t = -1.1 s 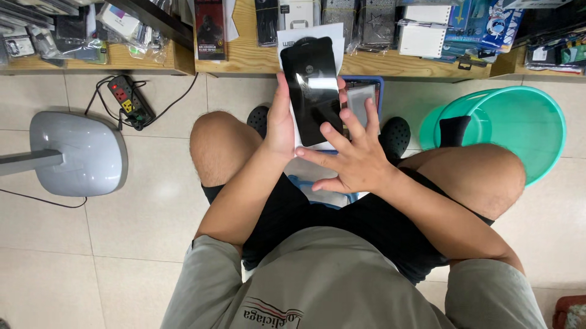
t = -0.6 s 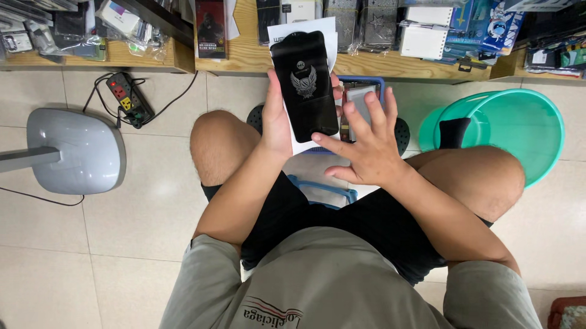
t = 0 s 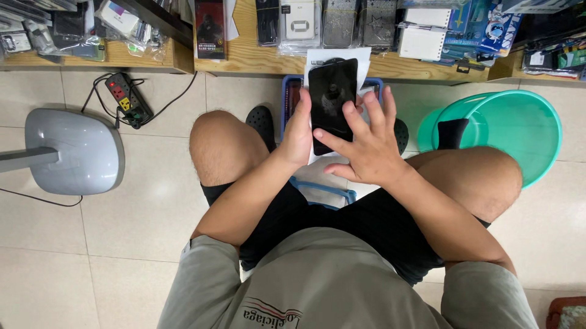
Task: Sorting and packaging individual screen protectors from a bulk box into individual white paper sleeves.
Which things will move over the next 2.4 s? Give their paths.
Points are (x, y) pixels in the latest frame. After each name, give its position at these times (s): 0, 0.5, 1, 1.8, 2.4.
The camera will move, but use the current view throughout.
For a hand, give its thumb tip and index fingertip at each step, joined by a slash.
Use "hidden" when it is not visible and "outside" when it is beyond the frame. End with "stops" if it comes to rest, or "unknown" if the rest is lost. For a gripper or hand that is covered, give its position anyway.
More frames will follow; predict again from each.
black screen protector with white paper sleeve: (333, 105) (339, 110) (352, 124) (341, 116) (335, 110)
left hand: (304, 85)/(342, 84) (313, 90)/(351, 89) (332, 107)/(363, 100) (318, 101)/(347, 91) (309, 94)/(339, 84)
right hand: (326, 173)/(315, 137) (341, 155)/(345, 104) (351, 149)/(352, 96) (356, 129)/(375, 69) (343, 147)/(344, 95)

